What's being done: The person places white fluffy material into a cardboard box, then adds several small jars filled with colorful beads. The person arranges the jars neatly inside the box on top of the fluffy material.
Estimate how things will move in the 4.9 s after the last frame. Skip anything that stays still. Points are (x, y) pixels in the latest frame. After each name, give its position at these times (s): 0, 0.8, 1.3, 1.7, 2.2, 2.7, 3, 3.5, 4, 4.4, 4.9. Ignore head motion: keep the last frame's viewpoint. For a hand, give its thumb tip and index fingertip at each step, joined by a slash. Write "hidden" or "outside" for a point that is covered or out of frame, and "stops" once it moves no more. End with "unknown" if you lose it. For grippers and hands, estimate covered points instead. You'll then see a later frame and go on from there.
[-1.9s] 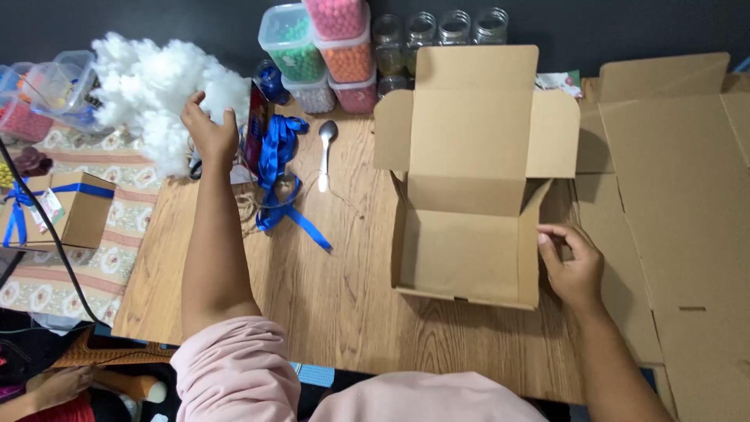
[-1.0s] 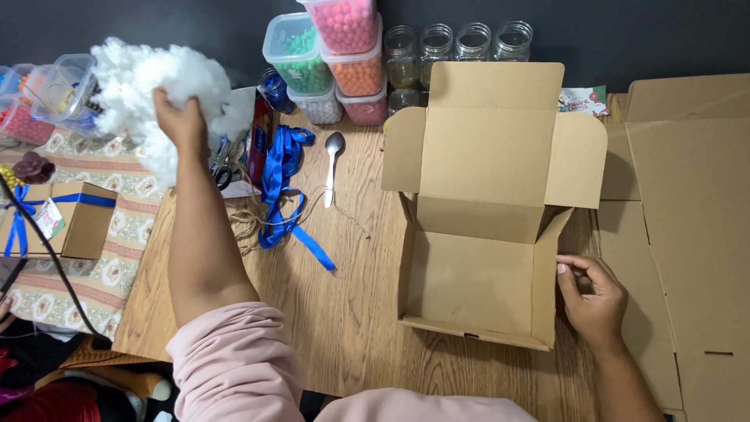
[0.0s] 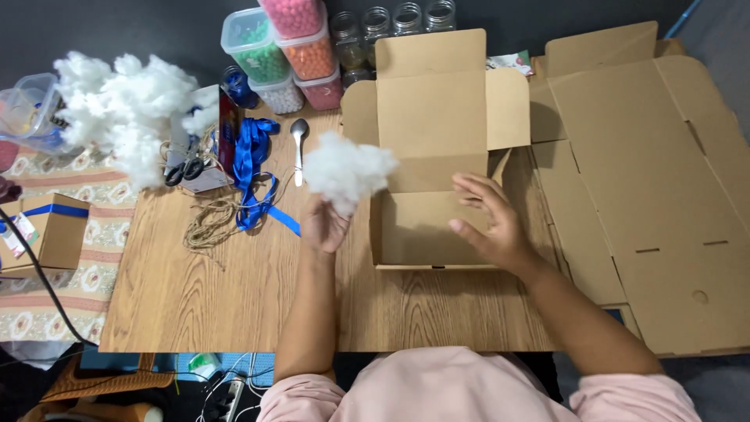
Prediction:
clump of white fluffy stuffing: (346, 170) (324, 176) stops
small tuft of white stuffing: hidden (444, 174) (434, 196) (433, 213) (433, 215) (429, 228) (423, 216) (423, 220) (418, 223) (423, 225) (425, 225)
left hand: (326, 188)/(334, 173) (316, 179)/(321, 177) (385, 195)/(379, 174) (426, 210)/(421, 204) (424, 216)/(418, 214) (434, 223)/(431, 217) (426, 212)/(421, 206) (438, 224)/(430, 212) (432, 222)/(427, 216) (434, 226)/(416, 191) (439, 238)/(430, 215)
right hand: (452, 221)/(456, 180) (440, 169)/(443, 153) (436, 193)/(430, 177) (442, 203)/(437, 190) (443, 203)/(437, 189) (447, 198)/(443, 199) (438, 210)/(444, 179) (434, 214)/(443, 188) (452, 196)/(462, 180) (427, 225)/(434, 191) (442, 207)/(451, 185)

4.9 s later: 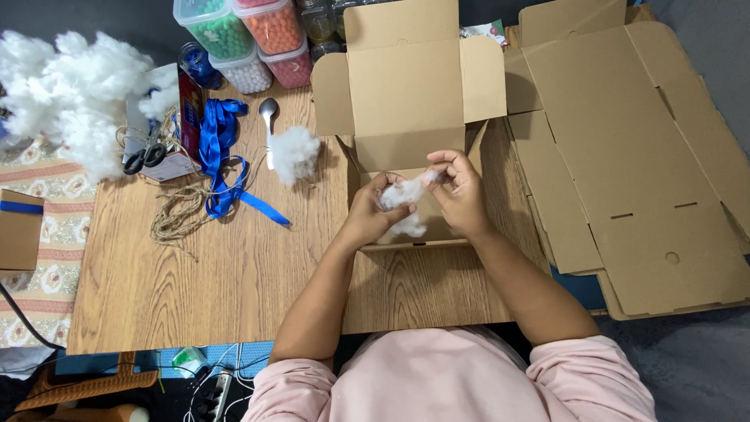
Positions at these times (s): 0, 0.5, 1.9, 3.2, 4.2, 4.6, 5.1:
small tuft of white stuffing: (405, 199) (392, 176) (390, 178) (386, 173) (393, 176) stops
left hand: (420, 212)/(411, 189) (413, 185)/(394, 163) (420, 201)/(395, 162) (401, 186)/(372, 158) (410, 192)/(384, 165) stops
right hand: (422, 179)/(431, 156) (410, 195)/(420, 155) (414, 192)/(423, 152) (415, 192)/(423, 153) (432, 171)/(447, 141) (413, 193)/(424, 148) (424, 193)/(433, 153)

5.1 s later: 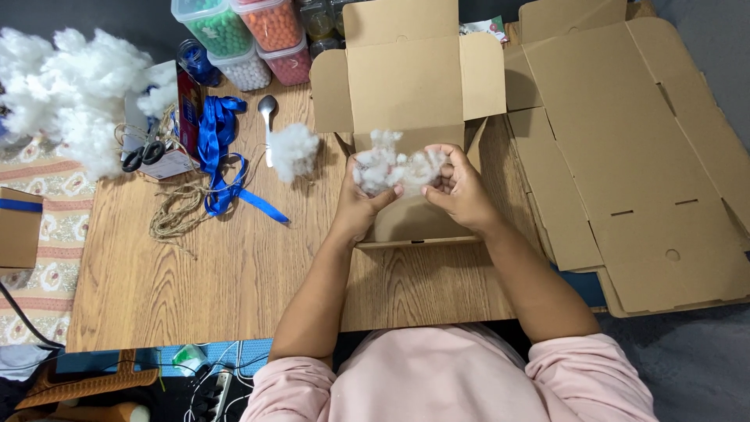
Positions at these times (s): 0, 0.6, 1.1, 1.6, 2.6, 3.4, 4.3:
small tuft of white stuffing: (395, 169) (414, 180) (420, 184) (431, 182) (406, 210) (430, 218) (433, 222)
left hand: (412, 190)/(383, 157) (427, 213)/(410, 173) (415, 190)/(408, 181) (388, 174)/(391, 166) (319, 147)/(326, 143) (329, 148)/(337, 142) (391, 182)/(366, 149)
right hand: (424, 191)/(432, 150) (413, 191)/(422, 155) (405, 192)/(408, 171) (422, 178)/(429, 170) (425, 209)/(408, 196) (454, 222)/(440, 215) (410, 193)/(407, 167)

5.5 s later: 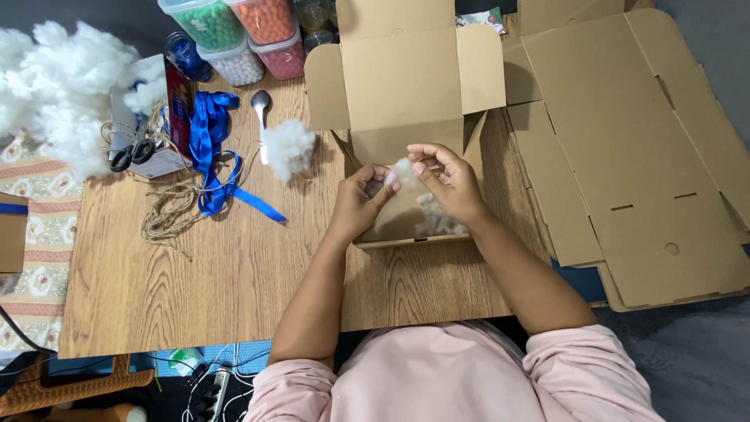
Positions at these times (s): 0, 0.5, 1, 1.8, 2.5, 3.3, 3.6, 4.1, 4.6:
clump of white fluffy stuffing: (288, 148) (288, 148) (288, 148) (288, 148) (288, 148) (288, 148) (288, 145) (302, 138) (368, 169)
left hand: (402, 186)/(395, 177) (400, 186)/(399, 181) (409, 190)/(403, 175) (404, 191)/(382, 150) (376, 166)/(365, 143) (296, 147)/(286, 136) (319, 159)/(289, 130) (307, 157)/(295, 150) (391, 186)/(367, 159)
right hand: (414, 164)/(410, 151) (406, 182)/(405, 178) (407, 180)/(406, 159) (400, 191)/(399, 183) (416, 198)/(407, 196) (416, 239)/(413, 237) (413, 227)/(403, 225) (386, 187)/(379, 161) (377, 182)/(372, 158)

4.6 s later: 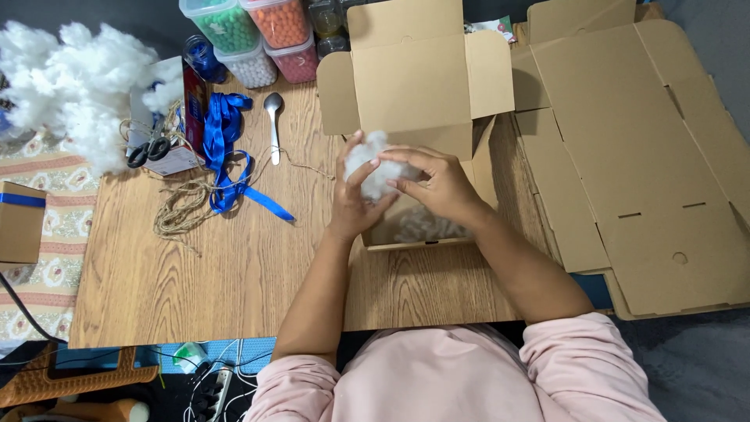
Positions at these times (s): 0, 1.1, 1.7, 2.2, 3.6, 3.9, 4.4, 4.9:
clump of white fluffy stuffing: (377, 168) (298, 146) (298, 134) stops
small tuft of white stuffing: hidden (410, 152) (385, 170) (392, 173) (398, 165) (391, 168) (401, 169) (407, 169)
left hand: (399, 186)/(376, 158) (347, 154)/(344, 131) (388, 177)/(385, 168) (398, 177)/(391, 179) (396, 174)/(392, 175) (382, 164)/(379, 165) (398, 179)/(390, 170) (402, 183)/(391, 179)
right hand: (385, 181)/(381, 157) (428, 150)/(419, 130) (389, 178)/(387, 152) (410, 163)/(413, 163) (400, 173)/(399, 138) (405, 179)/(402, 158) (400, 180)/(398, 162) (410, 178)/(408, 144)

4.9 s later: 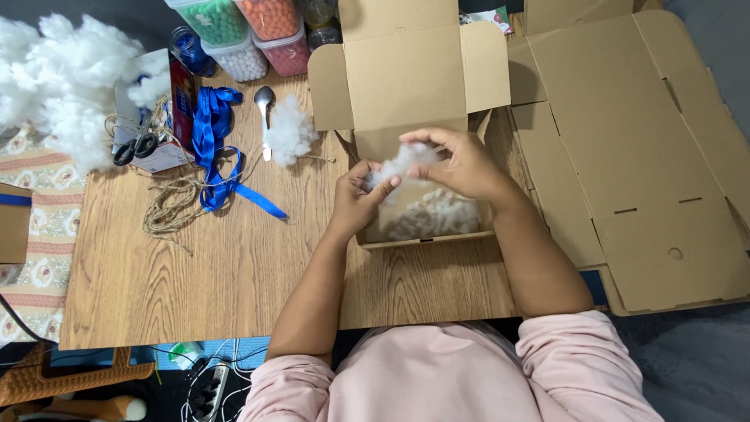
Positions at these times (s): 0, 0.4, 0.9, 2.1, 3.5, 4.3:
small tuft of white stuffing: (402, 165) (396, 177) (412, 158) (399, 173) (395, 173) (383, 219)
left hand: (398, 180)/(387, 175) (406, 190)/(383, 165) (383, 168)/(381, 155) (396, 175)/(390, 170) (390, 171)/(385, 169) (296, 144)/(298, 140)
right hand: (405, 175)/(403, 140) (399, 168)/(399, 166) (416, 126)/(414, 125) (399, 191)/(401, 160) (406, 166)/(404, 167) (376, 213)/(377, 209)

